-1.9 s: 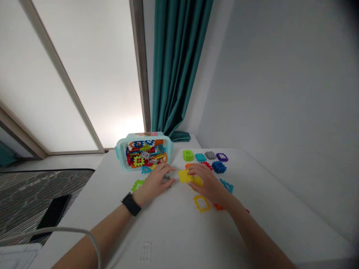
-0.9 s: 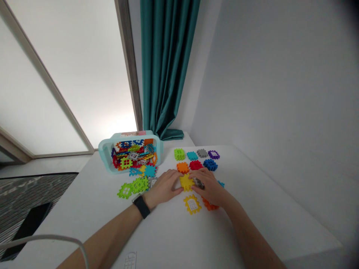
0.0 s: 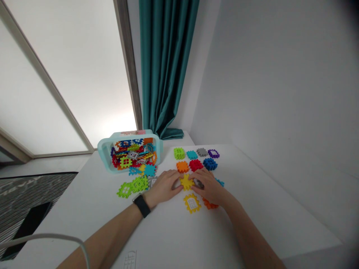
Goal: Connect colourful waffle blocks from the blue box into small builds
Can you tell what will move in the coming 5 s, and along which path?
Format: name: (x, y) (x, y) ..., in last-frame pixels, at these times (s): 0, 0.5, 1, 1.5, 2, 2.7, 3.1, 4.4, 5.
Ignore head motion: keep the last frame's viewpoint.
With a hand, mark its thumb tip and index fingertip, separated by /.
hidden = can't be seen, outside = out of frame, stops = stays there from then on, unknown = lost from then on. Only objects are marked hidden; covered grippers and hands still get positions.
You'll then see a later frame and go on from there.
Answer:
lime green lattice waffle block: (125, 190) (125, 190) (125, 190) (125, 190) (125, 190) (125, 190) (125, 190) (121, 190) (116, 193)
left hand: (182, 188)/(184, 180) (182, 188)/(184, 181) (181, 189)/(184, 180) (181, 189)/(185, 179) (181, 189)/(184, 178) (178, 186)/(180, 175) (164, 182)/(166, 179) (127, 197)/(132, 185) (123, 195)/(126, 187)
right hand: (193, 187)/(189, 182) (194, 187)/(190, 184) (195, 188)/(190, 184) (194, 189)/(190, 184) (194, 188)/(190, 184) (194, 184)/(191, 181) (179, 182)/(175, 182) (148, 194)/(143, 187) (149, 195)/(142, 187)

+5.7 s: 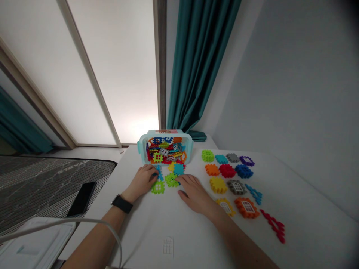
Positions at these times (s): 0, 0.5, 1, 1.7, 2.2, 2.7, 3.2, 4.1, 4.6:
light blue triangular waffle block: (159, 173) (163, 174) (174, 182) (173, 178) (169, 182) (173, 180) (172, 181) (175, 183) (177, 180)
left hand: (157, 177)/(159, 177) (161, 174)/(162, 173) (171, 175)/(168, 174) (167, 171)/(167, 171) (168, 172)/(166, 172) (171, 189)/(169, 165) (171, 193)/(171, 168) (174, 195)/(174, 173) (174, 194)/(171, 166)
right hand: (181, 191)/(175, 182) (181, 190)/(175, 181) (177, 186)/(172, 181) (175, 183)/(176, 186) (178, 187)/(170, 183) (181, 185)/(172, 183) (181, 185)/(174, 181) (183, 184)/(177, 180) (183, 177)/(183, 182)

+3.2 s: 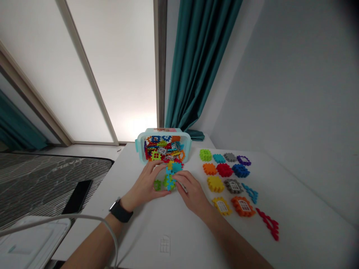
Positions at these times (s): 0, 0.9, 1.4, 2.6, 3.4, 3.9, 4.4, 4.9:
light blue triangular waffle block: (170, 180) (172, 181) (175, 179) (175, 181) (171, 182) (181, 186) (236, 189) (257, 193)
left hand: (168, 192)/(168, 166) (171, 194)/(172, 172) (171, 193)/(169, 165) (169, 192)/(172, 171) (171, 197)/(170, 169) (180, 205)/(180, 174) (228, 193)/(229, 178) (252, 197)/(260, 194)
right hand: (178, 184)/(172, 180) (180, 183)/(175, 179) (181, 176)/(180, 181) (177, 183)/(175, 182) (179, 183)/(174, 182) (189, 187)/(184, 186) (245, 192)/(239, 188) (263, 195)/(257, 194)

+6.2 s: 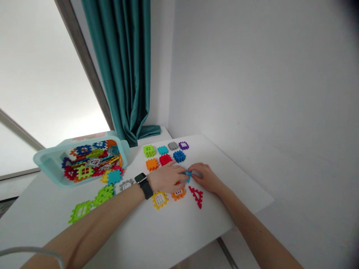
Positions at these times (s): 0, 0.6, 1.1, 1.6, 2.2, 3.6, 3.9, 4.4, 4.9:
light blue triangular waffle block: (188, 175) (187, 176) (184, 176) (181, 176) stops
lime green lattice waffle block: (81, 212) (81, 212) hidden hidden (87, 202) (82, 196) (83, 196) (84, 195) (81, 194)
right hand: (193, 176)/(188, 173) (195, 176)/(187, 171) (174, 184)/(163, 180) (118, 193)/(109, 189) (104, 202)/(103, 193) (97, 193)/(98, 184) (97, 191)/(99, 186) (97, 191)/(103, 189) (100, 198)/(99, 183)

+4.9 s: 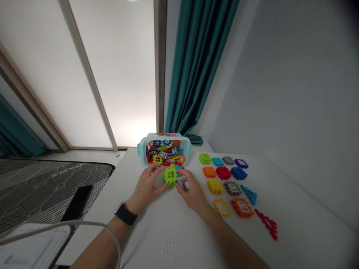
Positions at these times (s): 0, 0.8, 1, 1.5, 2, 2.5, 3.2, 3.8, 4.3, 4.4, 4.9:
lime green lattice waffle block: (171, 176) (173, 178) (172, 177) (173, 178) (174, 182) (174, 182) (173, 179) (173, 180) (183, 181) (190, 179) (209, 157)
left hand: (167, 183)/(167, 170) (169, 186)/(169, 171) (167, 185)/(169, 171) (168, 185)/(170, 172) (170, 181)/(169, 184) (170, 179)/(171, 180) (170, 178)/(169, 174) (171, 180)/(171, 176) (182, 190)/(182, 177) (189, 189)/(188, 175) (205, 162)/(206, 152)
right hand: (177, 184)/(177, 172) (178, 187)/(178, 169) (178, 187)/(178, 169) (181, 185)/(176, 174) (180, 184)/(176, 183) (179, 178)/(179, 185) (178, 184)/(176, 182) (177, 189)/(172, 181) (186, 188)/(182, 178) (191, 187)/(188, 177) (211, 163)/(207, 157)

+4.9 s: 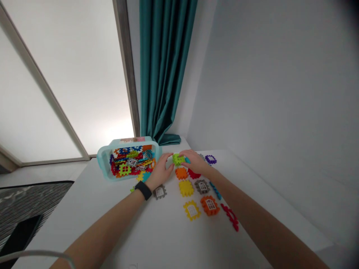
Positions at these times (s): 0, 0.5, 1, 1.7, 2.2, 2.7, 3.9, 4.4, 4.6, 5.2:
grey waffle block with white window: (132, 162) (132, 162) (132, 162) (132, 162) (132, 162) (132, 162) (129, 166) (129, 190) (134, 189) (143, 184)
left hand: (174, 165)/(175, 155) (174, 165)/(174, 154) (174, 165)/(175, 155) (168, 169)/(171, 161) (138, 182)/(145, 177) (114, 190)/(122, 180) (117, 192)/(123, 180) (125, 191)/(129, 186) (129, 190)/(132, 183) (138, 194)/(138, 178)
right hand: (181, 164)/(178, 159) (181, 160)/(178, 156) (180, 161)/(176, 157) (180, 166)/(176, 163) (154, 183)/(149, 178) (135, 182)/(128, 175) (128, 173)/(127, 162) (132, 193)/(126, 181) (136, 191)/(135, 181) (144, 184)/(147, 174)

